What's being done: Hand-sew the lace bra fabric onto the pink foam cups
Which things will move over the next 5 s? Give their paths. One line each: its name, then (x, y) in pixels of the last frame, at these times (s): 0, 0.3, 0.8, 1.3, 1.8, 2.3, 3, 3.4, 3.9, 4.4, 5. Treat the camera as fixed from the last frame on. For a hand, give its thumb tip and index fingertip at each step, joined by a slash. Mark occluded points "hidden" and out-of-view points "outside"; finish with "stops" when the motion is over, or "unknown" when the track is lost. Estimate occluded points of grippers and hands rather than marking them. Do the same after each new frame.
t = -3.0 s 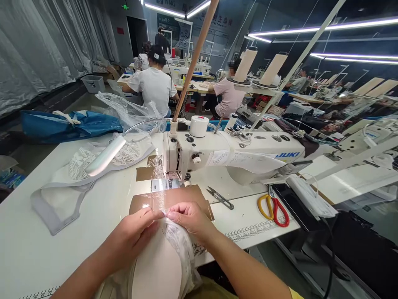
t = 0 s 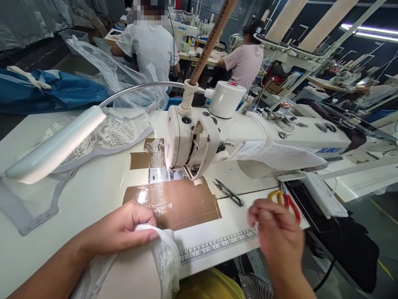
white lace bra with pink foam cups: (136, 271) (156, 267) (171, 261) (174, 262) (174, 264) (156, 268) (141, 269) (140, 271) (138, 275) stops
hand sewing needle with thread: (256, 210) (174, 241) (182, 243) (182, 243) (181, 244) (175, 234) (170, 241) (170, 246) (170, 251) (170, 251) (171, 254)
left hand: (158, 233)/(145, 241) (153, 241)/(149, 252) (158, 246)/(160, 248) (157, 246)/(162, 246) (155, 247)/(162, 245) (161, 237)/(173, 245) (161, 240)/(164, 252) (160, 244)/(164, 255) (159, 249)/(165, 259) (157, 249)/(164, 257) (159, 251)/(168, 259)
right hand: (261, 212)/(260, 208) (184, 242)/(175, 241) (193, 251)/(181, 247) (196, 254)/(184, 248) (193, 253)/(182, 250) (186, 231)/(179, 237) (175, 242)/(172, 248) (174, 247)/(174, 251) (175, 252)/(174, 256) (176, 252)/(173, 256) (173, 258)/(176, 258)

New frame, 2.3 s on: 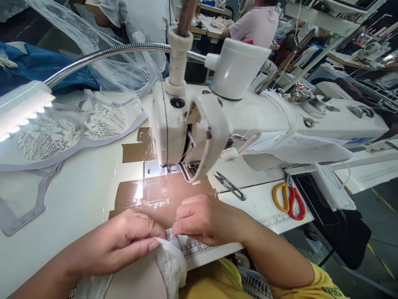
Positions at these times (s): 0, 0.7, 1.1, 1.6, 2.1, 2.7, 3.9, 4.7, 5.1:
white lace bra with pink foam cups: (148, 274) (132, 276) (130, 279) (128, 283) (126, 285) (127, 287) (126, 289) stops
hand sewing needle with thread: (171, 235) (164, 244) (165, 249) (164, 255) (164, 255) (165, 258) (164, 259) stops
left hand: (155, 240)/(168, 248) (153, 245)/(158, 254) (152, 249)/(158, 258) (151, 256)/(159, 263) (148, 257)/(157, 262) (150, 260)/(162, 265) (150, 265)/(160, 270) stops
right hand: (182, 232)/(175, 238) (169, 247)/(167, 249) (168, 251)/(169, 253) (169, 258)/(169, 259) (170, 257)/(168, 260) (167, 264)/(171, 262) (168, 265)/(170, 262) (167, 265)/(170, 264) (169, 265)/(170, 266)

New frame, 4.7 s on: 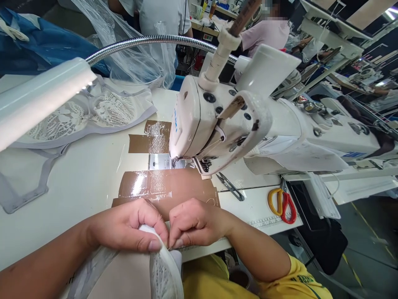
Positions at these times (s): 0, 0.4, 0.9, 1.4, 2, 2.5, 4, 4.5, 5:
white lace bra with pink foam cups: (134, 272) (133, 273) (135, 271) (140, 260) (154, 253) (161, 256) (171, 227) (171, 226) (159, 225)
hand sewing needle with thread: (170, 248) (170, 249) (170, 245) (170, 222) (168, 207) (176, 257) hidden hidden (168, 193)
left hand: (158, 250)/(164, 255) (158, 251)/(164, 257) (160, 244)/(164, 250) (163, 224)/(163, 232) (168, 204)/(168, 213) (162, 199)/(164, 205) (147, 192)/(152, 183) (152, 190)/(156, 181) (155, 187)/(163, 184)
right hand: (174, 251)/(173, 252) (176, 252)/(173, 254) (175, 247)/(173, 249) (170, 226)/(171, 227) (171, 213)/(171, 210) (188, 280)/(182, 276) unknown

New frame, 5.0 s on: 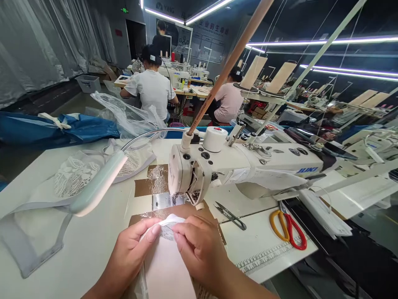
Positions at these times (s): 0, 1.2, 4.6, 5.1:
white lace bra with pink foam cups: (167, 262) (164, 256) outside outside
hand sewing needle with thread: (172, 228) (172, 228) (197, 282) (182, 256)
right hand: (182, 232)/(173, 238) (187, 232)/(177, 237) (194, 291)/(211, 290) (182, 262)/(180, 262)

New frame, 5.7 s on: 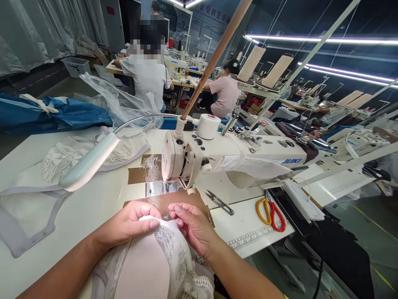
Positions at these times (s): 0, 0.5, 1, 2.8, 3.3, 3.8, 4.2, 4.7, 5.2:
white lace bra with pink foam cups: (152, 262) (142, 274) (131, 279) (136, 275) (171, 261) (167, 263) (167, 263) (160, 266) (138, 266)
hand sewing needle with thread: (170, 210) (180, 208) (238, 192) (262, 209) (177, 239) (174, 243) (173, 243) (172, 238) (167, 238)
left hand: (159, 222)/(157, 228) (161, 236)/(160, 243) (154, 232)/(152, 239) (155, 243)/(153, 250) (137, 260)/(160, 244) (137, 273)/(159, 251) (137, 277)/(159, 248) (149, 244)/(168, 241) (159, 238)/(162, 249)
right hand: (175, 209)/(172, 213) (184, 203)/(186, 210) (239, 193)/(241, 196) (271, 208)/(269, 209) (186, 241)/(177, 241) (185, 250)/(175, 253) (185, 250)/(175, 252) (179, 239)/(174, 244) (171, 238)/(169, 245)

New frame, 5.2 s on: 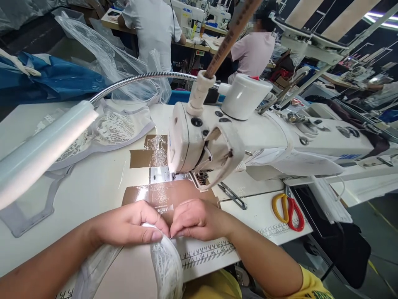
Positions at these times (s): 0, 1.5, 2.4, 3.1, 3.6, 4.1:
white lace bra with pink foam cups: (137, 267) (133, 269) (133, 270) (132, 270) (133, 272) (145, 271)
hand sewing needle with thread: (171, 237) (170, 244) (170, 244) (170, 245) (169, 244) (170, 221)
left hand: (161, 238)/(166, 246) (159, 243)/(163, 252) (160, 244)/(163, 252) (160, 243)/(162, 253) (159, 242)/(163, 252) (166, 222)/(169, 228)
right hand: (175, 238)/(173, 243) (172, 247)/(170, 249) (173, 247)/(170, 250) (173, 248)/(171, 250) (170, 249)/(171, 248) (171, 228)/(171, 223)

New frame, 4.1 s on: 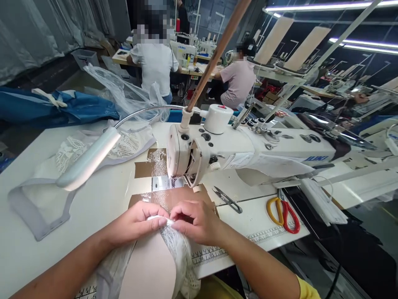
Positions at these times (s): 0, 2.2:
white lace bra with pink foam cups: (149, 262) (164, 246)
left hand: (167, 220)/(169, 227) (150, 205)/(154, 198)

